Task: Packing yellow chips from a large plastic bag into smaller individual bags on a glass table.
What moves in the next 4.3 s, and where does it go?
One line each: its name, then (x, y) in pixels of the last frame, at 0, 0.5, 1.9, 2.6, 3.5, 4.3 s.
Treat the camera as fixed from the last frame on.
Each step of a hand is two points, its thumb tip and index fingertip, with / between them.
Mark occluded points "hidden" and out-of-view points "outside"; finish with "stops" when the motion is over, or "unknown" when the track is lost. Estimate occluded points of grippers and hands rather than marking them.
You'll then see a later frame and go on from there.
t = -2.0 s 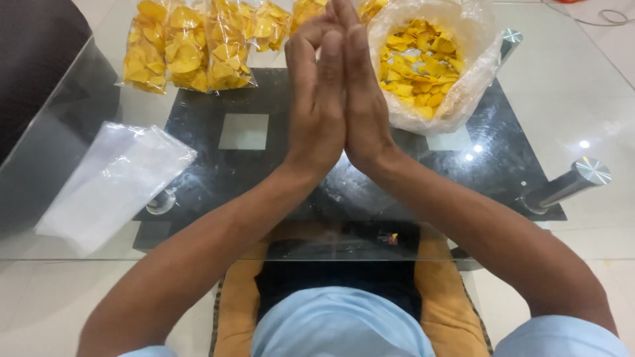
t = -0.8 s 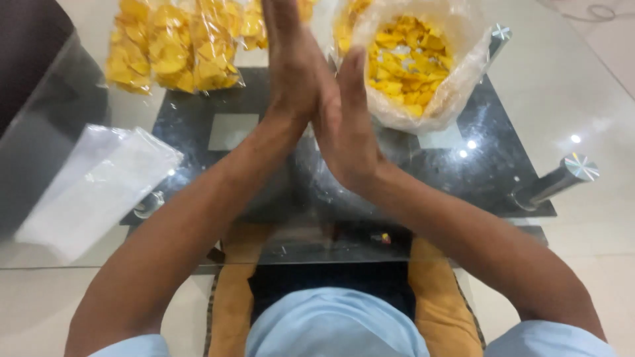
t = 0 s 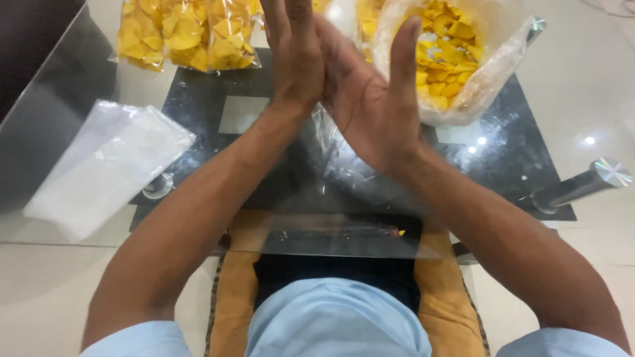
small clear plastic bag: (332, 134) (332, 117) (336, 60) (327, 66) (340, 70) (335, 57)
right hand: (414, 32)/(294, 6) (370, 23)/(297, 57) (410, 8)/(371, 5) (393, 7)/outside (355, 80)/(352, 78) (374, 37)/(378, 29)

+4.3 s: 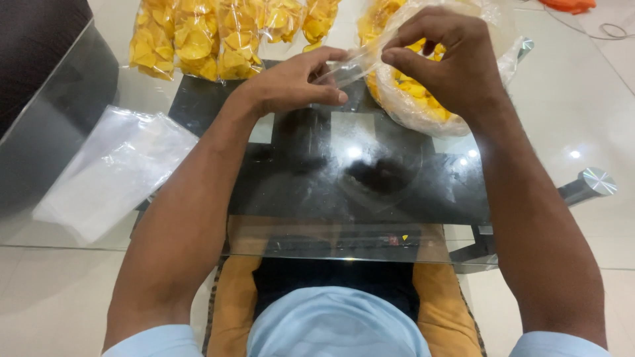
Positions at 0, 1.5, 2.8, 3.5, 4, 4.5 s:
small clear plastic bag: (345, 69) (345, 83) (346, 87) stops
yellow chip: hidden hidden hidden (417, 59) (319, 105) (310, 109)
yellow chip: hidden hidden hidden hidden (410, 59) (392, 71)
left hand: (347, 100)/(348, 59) (345, 121)/(356, 62) (333, 121)/(330, 57) stops
right hand: (383, 52)/(386, 45) (385, 85)/(362, 50) (447, 54)/(448, 47) (423, 55)/(421, 49) (418, 54)/(417, 45) (400, 70)/(399, 63)

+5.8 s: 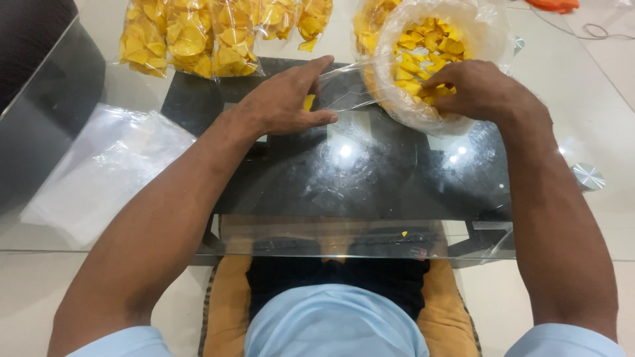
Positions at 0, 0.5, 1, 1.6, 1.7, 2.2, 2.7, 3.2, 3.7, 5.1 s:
yellow chip: hidden hidden hidden hidden hidden hidden (418, 96) (418, 66) (333, 105) (327, 101)
right hand: (438, 105)/(424, 87) (435, 95)/(425, 89) (419, 64)/(414, 44) (397, 73)/(399, 46) (396, 74)/(398, 46) (421, 66)/(417, 54) (427, 100)/(417, 90) (418, 65)/(420, 56) (420, 75)/(419, 66) (396, 79)/(393, 74)

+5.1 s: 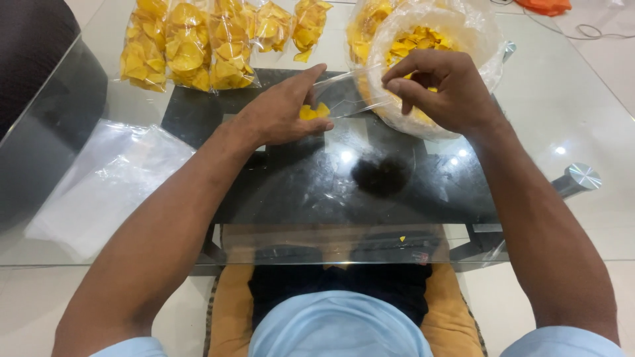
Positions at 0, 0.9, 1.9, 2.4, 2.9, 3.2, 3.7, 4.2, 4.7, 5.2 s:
yellow chip: hidden hidden hidden hidden hidden (422, 93) (425, 79) (397, 73) (336, 103) (336, 103)
right hand: (386, 87)/(383, 82) (422, 60)/(419, 59) (429, 113)/(421, 106) (438, 115)/(423, 102) (432, 114)/(421, 101) (431, 108)/(420, 94) (427, 86)/(427, 77) (400, 86)/(399, 65) (419, 94)/(412, 82) (420, 107)/(413, 99)

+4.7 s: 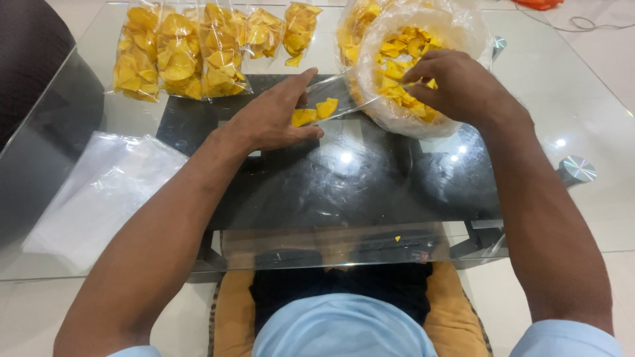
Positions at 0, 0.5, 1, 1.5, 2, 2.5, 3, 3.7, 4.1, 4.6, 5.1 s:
yellow chip: hidden (406, 101) (405, 68) (368, 106) (346, 111) stops
yellow chips: hidden hidden hidden hidden hidden hidden hidden (413, 95) (422, 67) (378, 94) (368, 101)
right hand: (408, 95)/(401, 82) (411, 107)/(404, 99) (411, 71)/(406, 63) (391, 91)/(382, 75) (406, 75)/(402, 68) (424, 107)/(413, 97) (415, 120)/(397, 106) (415, 107)/(408, 97) (425, 73)/(417, 63) (388, 95)/(378, 81) (383, 95)/(368, 88)

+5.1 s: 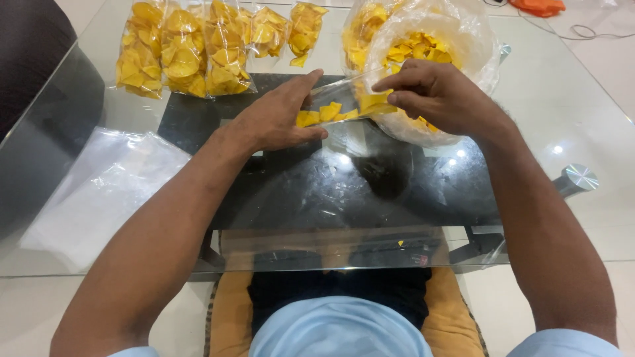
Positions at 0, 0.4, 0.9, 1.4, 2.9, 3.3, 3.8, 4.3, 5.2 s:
small clear plastic bag: (336, 102) (338, 63) (310, 73) (315, 76) (341, 96) (337, 99) (338, 95) (337, 91) (341, 97)
yellow chip: (330, 111) (329, 81) hidden hidden hidden hidden hidden hidden hidden
yellow chips: (375, 103) (361, 49) (311, 106) (312, 102) (336, 124) stops
large oval yellow chip: hidden hidden hidden hidden (433, 88) (438, 61) (418, 67) (370, 8) (351, 69)
left hand: (326, 137)/(322, 71) (327, 106)/(316, 54) (326, 105)/(328, 69) (332, 112)/(335, 89) (342, 150)/(335, 138) (341, 147)/(330, 141) (340, 147)/(331, 140) (340, 147)/(333, 138) (337, 145)/(338, 131)
right hand: (390, 97)/(375, 90) (410, 58)/(404, 34) (396, 84)/(389, 64) (427, 119)/(429, 106) (436, 92)/(430, 78) (432, 66)/(422, 60) (432, 72)/(428, 61) outside (368, 47)/(359, 46)

